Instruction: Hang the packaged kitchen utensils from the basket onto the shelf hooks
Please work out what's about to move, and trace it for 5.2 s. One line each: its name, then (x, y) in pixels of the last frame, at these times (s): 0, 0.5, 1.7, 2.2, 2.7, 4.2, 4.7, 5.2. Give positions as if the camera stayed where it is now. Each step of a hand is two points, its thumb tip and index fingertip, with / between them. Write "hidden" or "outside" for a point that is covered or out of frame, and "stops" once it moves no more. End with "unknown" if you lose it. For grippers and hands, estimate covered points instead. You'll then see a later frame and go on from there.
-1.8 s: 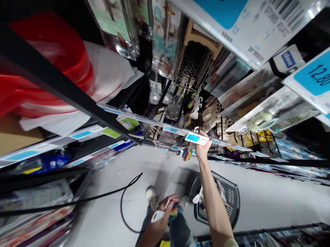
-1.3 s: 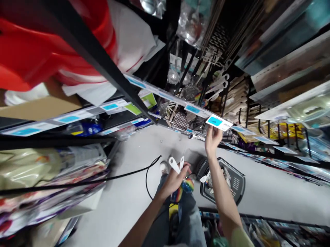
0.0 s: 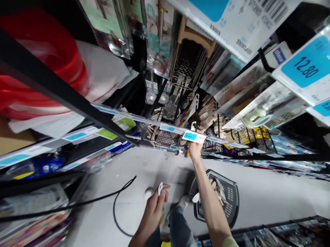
rainbow-bristle brush with white handle: (161, 194) (164, 183) (190, 144) (189, 138) hidden hidden hidden hidden
rainbow-bristle brush with white handle: hidden hidden hidden hidden hidden (201, 205) (201, 209) (207, 213)
rainbow-bristle brush with white handle: hidden hidden hidden hidden hidden (213, 205) (227, 216) (251, 233)
left hand: (165, 189)/(169, 190) (164, 181)/(168, 183) (177, 171)/(180, 166) (170, 174)/(173, 170) (179, 190)/(178, 185) (199, 207)/(196, 209) (200, 212)/(195, 211) (203, 227)/(205, 230)

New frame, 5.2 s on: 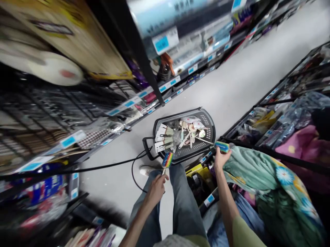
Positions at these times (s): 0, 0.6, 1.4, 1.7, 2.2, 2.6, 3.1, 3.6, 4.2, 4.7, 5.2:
rainbow-bristle brush with white handle: (166, 165) (15, 203) outside outside (19, 233) outside outside outside outside hidden hidden
rainbow-bristle brush with white handle: (218, 145) (98, 233) hidden hidden hidden hidden hidden hidden hidden hidden hidden
left hand: (162, 182)/(169, 180) (26, 229)/(79, 206) outside outside outside/(51, 236) outside outside outside outside (64, 208)/(69, 193) (161, 191)/(165, 186)
right hand: (217, 146)/(224, 146) (125, 234)/(129, 204) outside unknown

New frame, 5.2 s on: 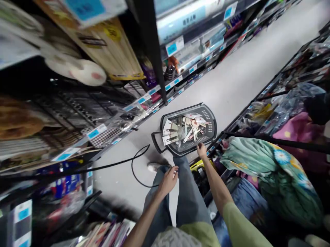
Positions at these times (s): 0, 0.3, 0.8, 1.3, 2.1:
cream round-head scrub brush: hidden (191, 132) (191, 132) (185, 138) (174, 142)
left hand: (175, 171)/(178, 167) (185, 157)/(187, 154) (187, 144)/(188, 142) (188, 139)/(186, 141) (181, 145)/(178, 150)
right hand: (200, 147)/(199, 145) (195, 138)/(196, 137) (193, 136)/(197, 135) (189, 149)/(191, 152) (187, 139)/(188, 143)

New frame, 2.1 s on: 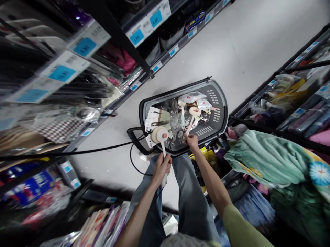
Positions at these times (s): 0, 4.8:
cream round-head scrub brush: (162, 145) outside
cream round-head scrub brush: (191, 121) outside
left hand: (172, 153)/(169, 157) outside

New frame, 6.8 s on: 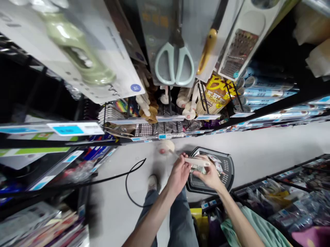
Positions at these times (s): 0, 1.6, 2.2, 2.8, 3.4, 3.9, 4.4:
cream round-head scrub brush: (176, 154) (184, 120) stops
bunch of packaged green-handled strainers: (195, 169) (195, 169) (190, 168) (198, 171) (201, 178) (197, 183) (207, 194)
left hand: (183, 154)/(183, 154) (186, 171)/(184, 169) (194, 161)/(192, 156) (200, 173)/(199, 175) (203, 185)/(205, 177) (197, 191)/(199, 185) unknown
right hand: (195, 165)/(194, 158) (205, 162)/(204, 161) (192, 171)/(191, 172) (201, 173)/(195, 174) (204, 182)/(203, 184) (197, 179)/(196, 181) (210, 199)/(208, 199)

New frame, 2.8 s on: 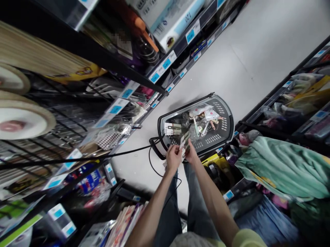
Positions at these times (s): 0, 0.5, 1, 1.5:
bunch of packaged green-handled strainers: (184, 141) (191, 145) (190, 152) (195, 170)
left hand: (181, 148)/(180, 150) (191, 157)/(190, 147) (188, 166)/(190, 157) unknown
right hand: (188, 139)/(182, 145) (197, 146)/(196, 151) (188, 148)/(187, 151) (198, 177)/(195, 178)

